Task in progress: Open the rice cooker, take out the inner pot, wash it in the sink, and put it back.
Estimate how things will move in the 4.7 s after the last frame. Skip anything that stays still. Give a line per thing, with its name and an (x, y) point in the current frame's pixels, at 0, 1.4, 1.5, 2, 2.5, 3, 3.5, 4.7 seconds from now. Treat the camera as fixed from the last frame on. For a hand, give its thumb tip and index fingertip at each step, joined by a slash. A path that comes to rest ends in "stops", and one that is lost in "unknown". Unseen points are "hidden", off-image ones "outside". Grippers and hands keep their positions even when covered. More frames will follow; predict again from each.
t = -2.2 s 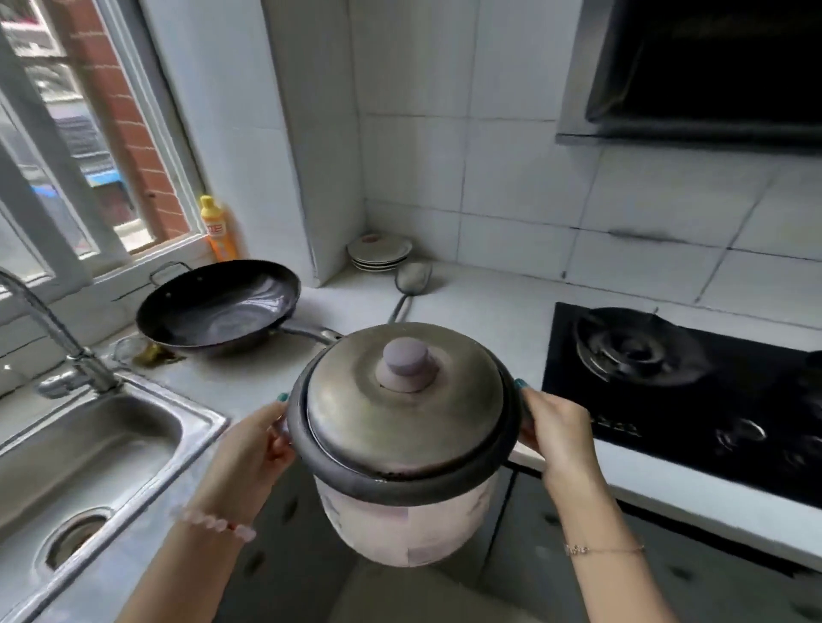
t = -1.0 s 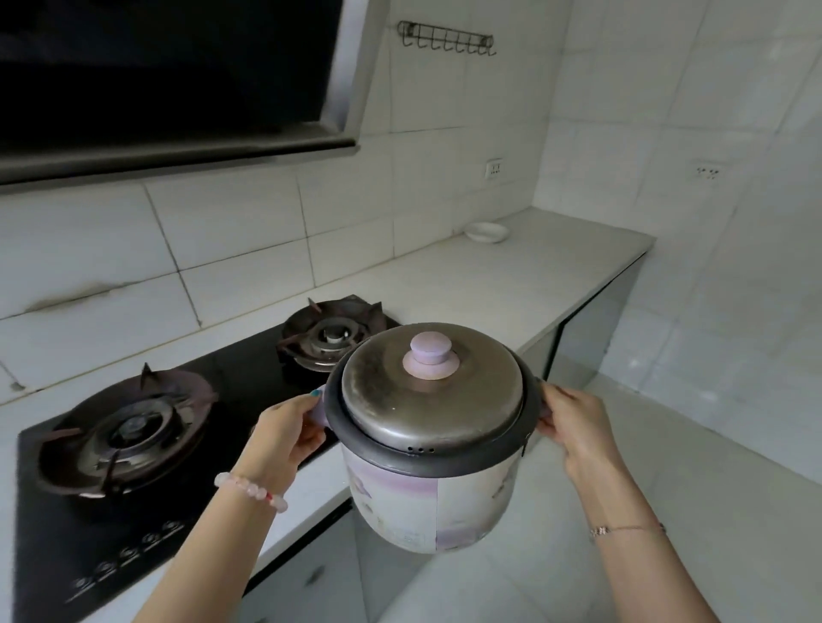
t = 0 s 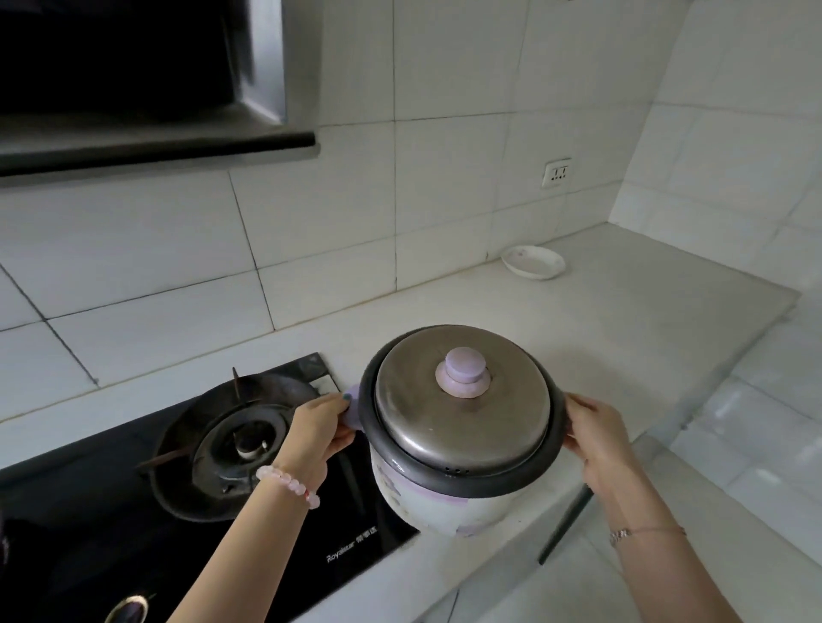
white and purple rice cooker with steel lid: (460, 424) (405, 298) (404, 298) (406, 299) (405, 300) (416, 316) (452, 357) (484, 404)
left hand: (344, 398)/(355, 395) (328, 320)/(332, 312) (325, 320)/(328, 315) (325, 316)/(324, 321) (323, 317)/(324, 321) (331, 340)/(335, 343) (358, 385)/(360, 387) (376, 426)/(384, 432)
right hand: (553, 394)/(543, 398) (438, 273)/(434, 273) (438, 272)/(435, 273) (440, 271)/(438, 274) (441, 271)/(437, 276) (450, 286)/(446, 291) (484, 314)/(481, 318) (520, 351)/(514, 357)

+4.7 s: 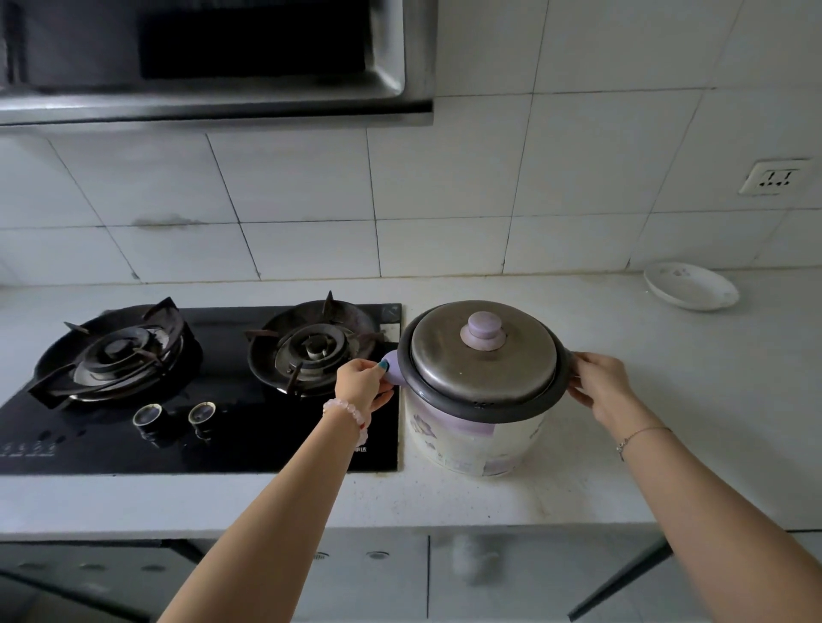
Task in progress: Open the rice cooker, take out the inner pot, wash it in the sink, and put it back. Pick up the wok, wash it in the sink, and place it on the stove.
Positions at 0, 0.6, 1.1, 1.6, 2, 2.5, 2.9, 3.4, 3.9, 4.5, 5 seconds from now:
left hand: (383, 364)/(384, 370) (272, 354)/(275, 341) outside unknown
right hand: (564, 358)/(559, 364) (536, 272)/(529, 253) (180, 465)/(163, 400) outside unknown

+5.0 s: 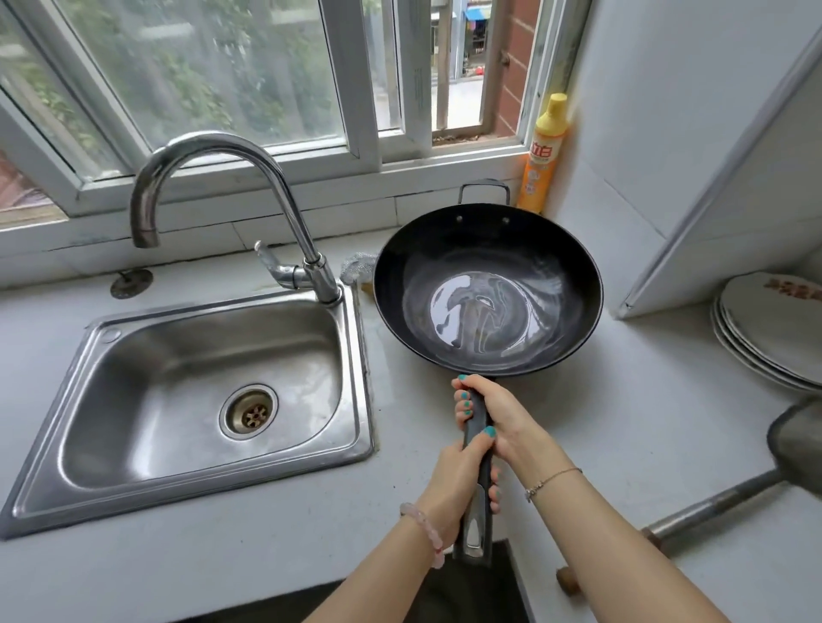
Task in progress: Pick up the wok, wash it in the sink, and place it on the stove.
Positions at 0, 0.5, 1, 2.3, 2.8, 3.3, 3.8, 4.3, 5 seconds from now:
black wok with long handle: (488, 289) (492, 264) (397, 353) (117, 388) (155, 369) (163, 386) (156, 388) (176, 384) (181, 382)
left hand: (494, 433)/(498, 455) (465, 442)/(472, 472) outside (8, 614)/outside (96, 549)/(105, 575) (112, 568)/(136, 583) (130, 560)/(131, 565) (155, 514)/(158, 520) (171, 495)/(169, 501)
right hand: (455, 380)/(453, 384) (437, 374)/(429, 383) (289, 519)/(272, 535) (23, 541)/(25, 547) (87, 498)/(96, 501) (97, 515)/(100, 522) (173, 457)/(172, 469) (240, 310)/(246, 287) (253, 301)/(253, 276)

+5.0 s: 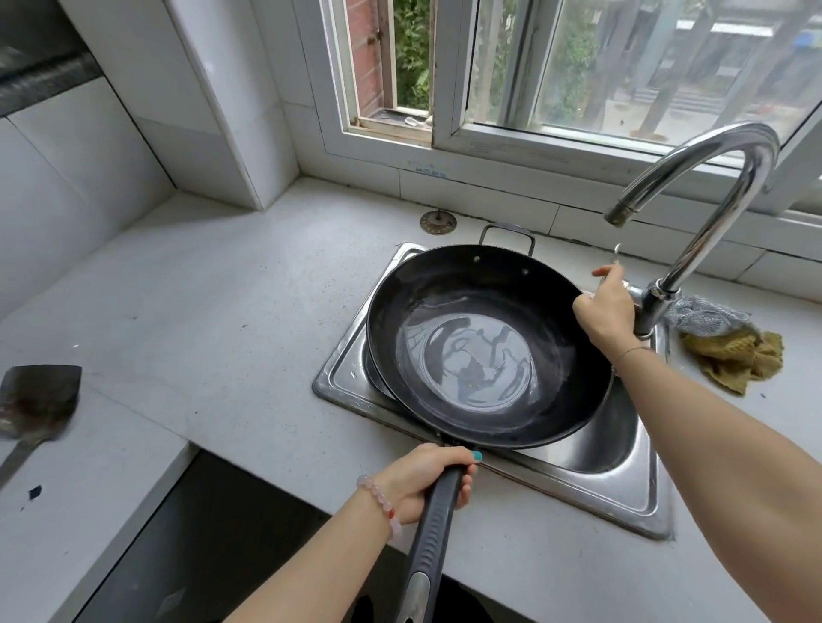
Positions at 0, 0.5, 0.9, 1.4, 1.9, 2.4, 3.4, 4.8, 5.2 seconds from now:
black wok with long handle: (488, 346) (491, 345) (486, 348) (476, 355) (469, 354) (476, 351) (494, 343) (459, 295) (496, 310)
chrome faucet lever: (615, 259) (596, 263) (595, 273) stops
left hand: (482, 460)/(480, 464) (484, 460)/(478, 464) (483, 466)/(478, 474) (470, 514)/(465, 528) (461, 509)/(445, 543) (465, 512)/(451, 548) (458, 510)/(457, 557) (447, 490)/(426, 528) (454, 475)/(445, 531)
right hand: (590, 303)/(597, 276) (588, 310)/(588, 286) (550, 339)/(543, 320) (478, 469)/(468, 473) (423, 432)/(427, 445) (423, 438)/(446, 459) (432, 445)/(454, 463) (403, 406)/(426, 426) (429, 413)/(453, 429)

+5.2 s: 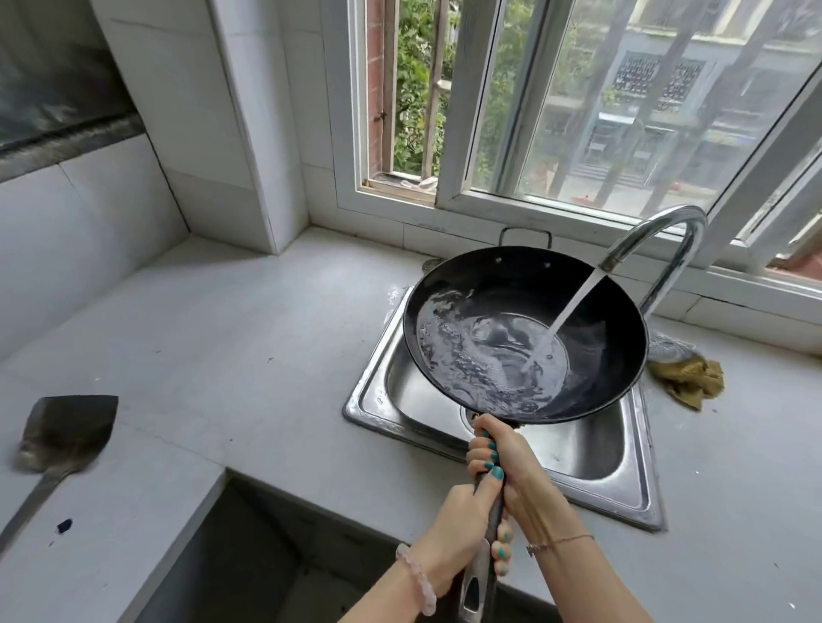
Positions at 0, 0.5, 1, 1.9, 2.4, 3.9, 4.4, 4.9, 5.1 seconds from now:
black wok with long handle: (525, 334) (483, 335) (503, 330) (470, 308) (538, 313) (455, 289) (470, 303) (485, 316) (486, 323)
left hand: (503, 469)/(504, 514) (485, 486)/(475, 511) (503, 458)/(500, 497) (460, 493)/(454, 496) (508, 519)/(493, 511) (445, 465)/(433, 460) unknown
right hand: (466, 425)/(492, 435) (433, 421)/(466, 434) (455, 416)/(484, 423) (415, 406)/(452, 428) (468, 424)/(497, 432) unknown

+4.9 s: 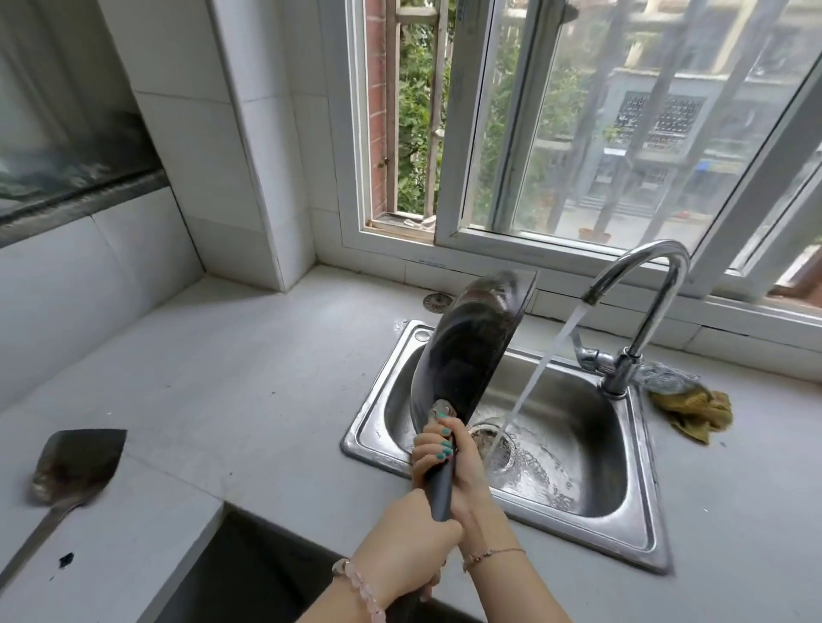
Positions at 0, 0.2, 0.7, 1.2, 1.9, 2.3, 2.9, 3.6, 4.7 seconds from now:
black wok with long handle: (470, 349) (472, 356) (493, 372) (515, 389) (521, 400) (521, 400) (523, 389) (551, 385) (505, 402)
left hand: (448, 525)/(444, 526) (452, 525)/(446, 527) (450, 540)/(437, 529) (485, 578)/(472, 577) (491, 575)/(485, 578) (487, 580)/(482, 584) (459, 544)/(458, 540) (431, 517)/(424, 507) (468, 552)/(465, 563)
right hand: (422, 421)/(436, 435) (422, 425)/(439, 442) (425, 448)/(451, 466) (447, 461)/(473, 476) unknown

